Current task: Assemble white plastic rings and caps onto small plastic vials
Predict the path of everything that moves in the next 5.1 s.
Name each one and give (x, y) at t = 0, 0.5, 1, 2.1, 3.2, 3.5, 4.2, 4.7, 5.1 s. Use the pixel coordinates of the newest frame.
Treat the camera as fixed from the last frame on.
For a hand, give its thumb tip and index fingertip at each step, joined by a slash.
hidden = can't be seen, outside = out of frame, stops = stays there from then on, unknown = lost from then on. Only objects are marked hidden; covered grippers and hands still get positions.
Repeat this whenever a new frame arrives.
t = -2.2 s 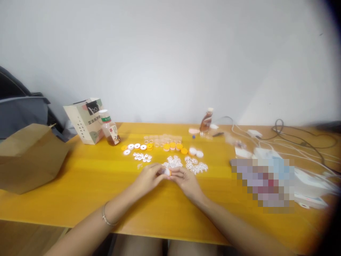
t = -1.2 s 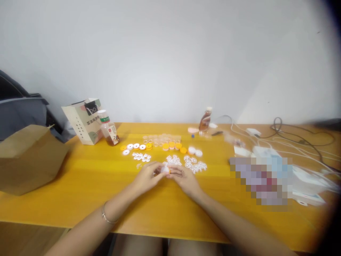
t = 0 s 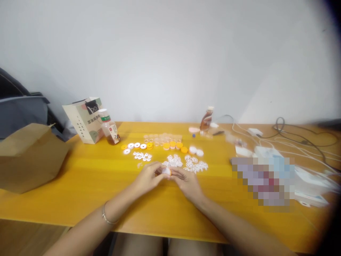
white round vial with orange base: (168, 172) (165, 172) (167, 186) (170, 190) stops
small white plastic ring: hidden hidden hidden hidden (175, 162) (172, 164) (169, 167) stops
left hand: (169, 175)/(167, 173) (167, 177)/(168, 171) (168, 191)/(173, 186) (167, 176)/(169, 172) (166, 172)/(166, 172) (163, 165)/(166, 165) (166, 167)/(169, 163) (166, 168)/(172, 163) (167, 169)/(172, 164)
right hand: (170, 176)/(166, 170) (169, 178)/(171, 172) (194, 154)/(193, 154) (192, 153)/(194, 155) (173, 163)/(175, 161) (172, 164)/(173, 164) (170, 165)/(168, 167) stops

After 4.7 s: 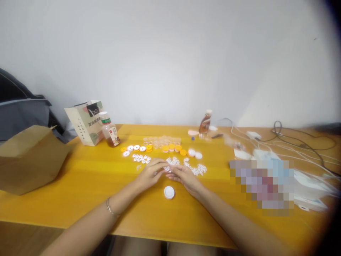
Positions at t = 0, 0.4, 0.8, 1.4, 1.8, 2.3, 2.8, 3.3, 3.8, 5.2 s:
right hand: (170, 167)/(167, 169) (170, 167)/(167, 168) (170, 167)/(167, 168) (168, 169)/(167, 169) (168, 169)/(167, 170) (169, 169)/(168, 170) (169, 169)/(168, 170) (171, 169)/(171, 170) (175, 164)/(175, 162) (169, 169)/(168, 168)

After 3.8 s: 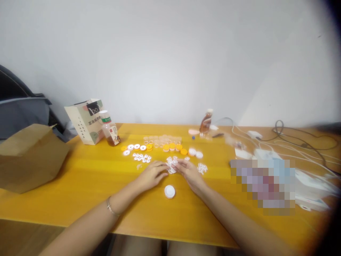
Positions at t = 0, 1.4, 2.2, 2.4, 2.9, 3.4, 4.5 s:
small white plastic ring: (174, 164) (169, 167) (168, 168) (169, 169) (169, 168) (168, 168) (164, 167)
left hand: (168, 174)/(173, 168) (167, 167)/(168, 163) (166, 168)/(166, 164) (166, 169)/(167, 165) (166, 169)/(168, 166) (167, 168)/(167, 166) (164, 167)/(164, 165)
right hand: (175, 163)/(176, 161) (170, 168)/(169, 167) (170, 168)/(167, 169) (170, 169)/(167, 170) (169, 170)/(167, 170) (169, 170)/(168, 171) (173, 204)/(171, 182)

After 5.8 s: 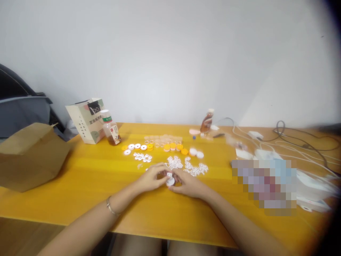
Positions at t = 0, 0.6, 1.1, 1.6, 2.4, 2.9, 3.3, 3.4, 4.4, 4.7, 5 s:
white round vial with orange base: (170, 181) (170, 181) (170, 182) (170, 181) (170, 181) (171, 180) (171, 180) (170, 180) (171, 172) (169, 178) (169, 177)
clear plastic cap: hidden hidden hidden (150, 144) (154, 142) (170, 176) (170, 176) (170, 176) (167, 169) stops
left hand: (169, 177)/(173, 173) (170, 179)/(174, 176) (171, 181)/(173, 180) (152, 148)/(152, 145) (157, 143)/(158, 139) (173, 181)/(177, 174) (172, 181)/(174, 175) (171, 177)/(172, 171) (168, 170)/(164, 167) (166, 168)/(168, 163) (166, 167)/(170, 162)
right hand: (173, 186)/(170, 180) (173, 187)/(172, 181) (171, 187)/(171, 182) (171, 187)/(172, 181) (171, 188)/(172, 181) (171, 186)/(170, 180) (170, 186)/(170, 181) (169, 185)/(170, 180) (169, 177)/(164, 166) (172, 176)/(164, 174) (174, 174)/(165, 173)

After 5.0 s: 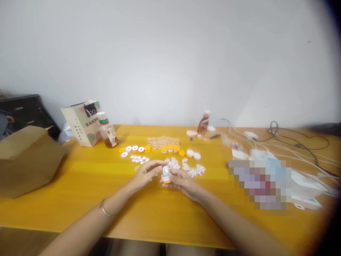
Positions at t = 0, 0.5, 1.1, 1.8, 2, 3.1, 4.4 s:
white round vial with orange base: (166, 179) (166, 180) (164, 178) (167, 170) stops
clear plastic cap: (166, 171) (165, 173) (165, 171) (165, 167) (165, 168) (163, 164) (162, 166)
left hand: (163, 169)/(167, 164) (163, 172)/(167, 166) (164, 171)/(168, 166) (167, 176)/(168, 164) (168, 176)/(167, 167) (168, 171)/(167, 162) (167, 172)/(168, 163)
right hand: (170, 176)/(162, 175) (170, 178)/(162, 178) (167, 177)/(162, 177) (169, 173)/(162, 170) (169, 172)/(167, 168) (171, 167)/(167, 165) (171, 167)/(165, 167)

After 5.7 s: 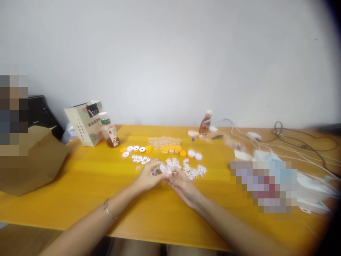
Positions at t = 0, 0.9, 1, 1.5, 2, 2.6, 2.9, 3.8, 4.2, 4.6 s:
white round vial with orange base: (167, 171) (168, 171) (169, 172) (171, 175) (170, 171) (168, 169) (168, 168) (210, 150) stops
clear plastic cap: (163, 168) (163, 167) (164, 168) (166, 172) (167, 168) (166, 165) (166, 164) (209, 147) stops
left hand: (168, 174)/(167, 169) (168, 173)/(168, 167) (169, 175)/(169, 167) (170, 179)/(172, 168) (169, 176)/(170, 162) (167, 169)/(168, 162) (164, 168)/(166, 155) (163, 167)/(167, 160) (165, 169)/(168, 163) (165, 169)/(169, 164)
right hand: (170, 175)/(170, 173) (172, 170)/(171, 169) (173, 168)/(170, 170) (171, 168)/(169, 177) (173, 164)/(170, 169) (171, 166)/(169, 166) (170, 169)/(169, 165) (207, 150)/(211, 150) (209, 149)/(216, 148) (207, 150)/(206, 150)

